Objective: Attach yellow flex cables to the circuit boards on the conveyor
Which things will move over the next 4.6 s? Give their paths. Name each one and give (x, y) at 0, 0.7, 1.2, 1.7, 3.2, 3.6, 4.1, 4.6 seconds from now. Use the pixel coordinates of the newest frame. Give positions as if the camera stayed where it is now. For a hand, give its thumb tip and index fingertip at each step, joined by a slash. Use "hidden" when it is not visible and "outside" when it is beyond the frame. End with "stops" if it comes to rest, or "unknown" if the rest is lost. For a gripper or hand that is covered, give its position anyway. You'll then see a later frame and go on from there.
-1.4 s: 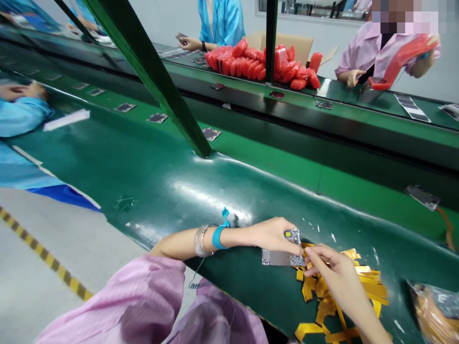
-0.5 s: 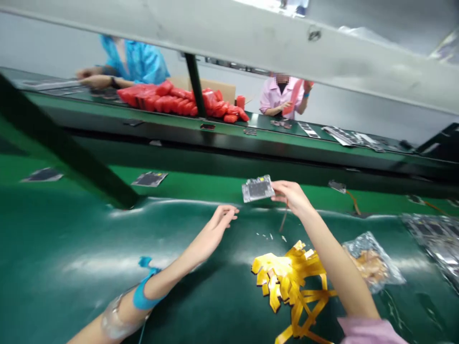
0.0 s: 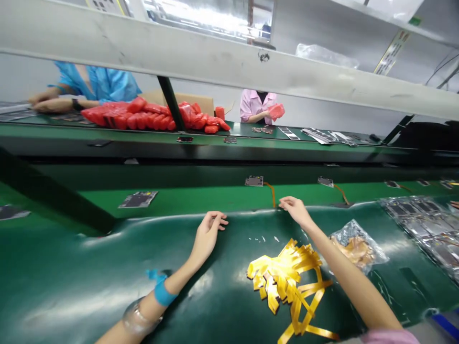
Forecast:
grey circuit board: (138, 199) (138, 199) (178, 195) (206, 192) (254, 239) (252, 241) (254, 245) (254, 247)
yellow flex cable: hidden (252, 269) (272, 244) (318, 228) (294, 248) (272, 231) (290, 252) (287, 253)
right hand: (280, 198)/(280, 199) (258, 266)/(258, 269) (260, 248)/(259, 249) (295, 225)/(295, 222) (286, 235)/(288, 241) (284, 233)/(289, 242) (283, 240)/(287, 247) (277, 244)/(282, 251)

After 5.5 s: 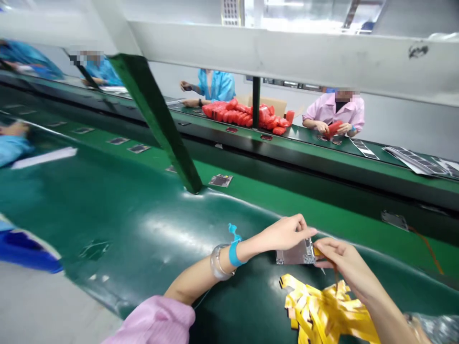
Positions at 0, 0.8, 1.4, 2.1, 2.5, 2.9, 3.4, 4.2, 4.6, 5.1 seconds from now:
grey circuit board: (296, 251) (371, 219) stops
yellow flex cable: (336, 272) (334, 218) stops
grey circuit board: (220, 181) (220, 181) (238, 184) (283, 242) (286, 256) (287, 260) (280, 270) (278, 282) (277, 285) (274, 278)
yellow flex cable: hidden hidden hidden (299, 298) (321, 283) (311, 267) (314, 290) (298, 271) stops
left hand: (320, 233)/(307, 235) (230, 177)/(228, 171) (244, 181)/(239, 180) (291, 242)/(283, 240) (295, 261)/(282, 258) (296, 273)/(287, 270) (304, 278)/(287, 274) (297, 291)/(286, 288) (296, 295)/(285, 291) (299, 255)/(274, 274)
right hand: (314, 244)/(311, 249) (331, 208)/(332, 210) (341, 273)/(338, 269) (290, 272)/(287, 281) (319, 259)/(320, 261) (305, 274)/(305, 275) (311, 271)/(315, 293) (303, 287)/(304, 305) (300, 289)/(299, 307) (298, 276)/(290, 285)

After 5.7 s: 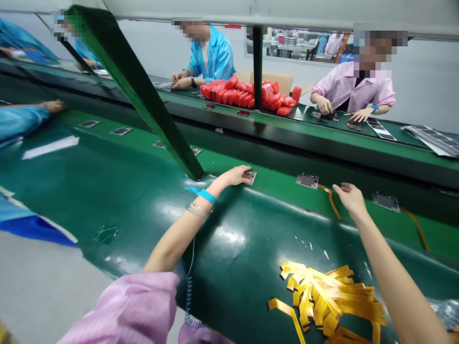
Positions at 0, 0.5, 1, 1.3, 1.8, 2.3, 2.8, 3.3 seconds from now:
grey circuit board: (248, 177) (273, 188) (274, 253) (279, 261) (275, 263) (273, 269) (270, 272) (271, 273)
yellow flex cable: hidden (297, 268) (312, 244) (315, 270) (310, 273) (305, 282) (302, 278) (302, 279)
left hand: (251, 181)/(253, 168) (276, 189)/(270, 186) (290, 257)/(281, 251) (294, 271)/(279, 265) (302, 269)/(283, 263) (297, 283)/(291, 276) (295, 286)/(286, 280) (296, 289)/(285, 281)
right hand: (331, 184)/(333, 186) (296, 271)/(292, 263) (310, 253)/(309, 254) (300, 267)/(302, 270) (311, 276)/(312, 276) (306, 284)/(306, 300) (300, 284)/(302, 307) (298, 289)/(298, 310)

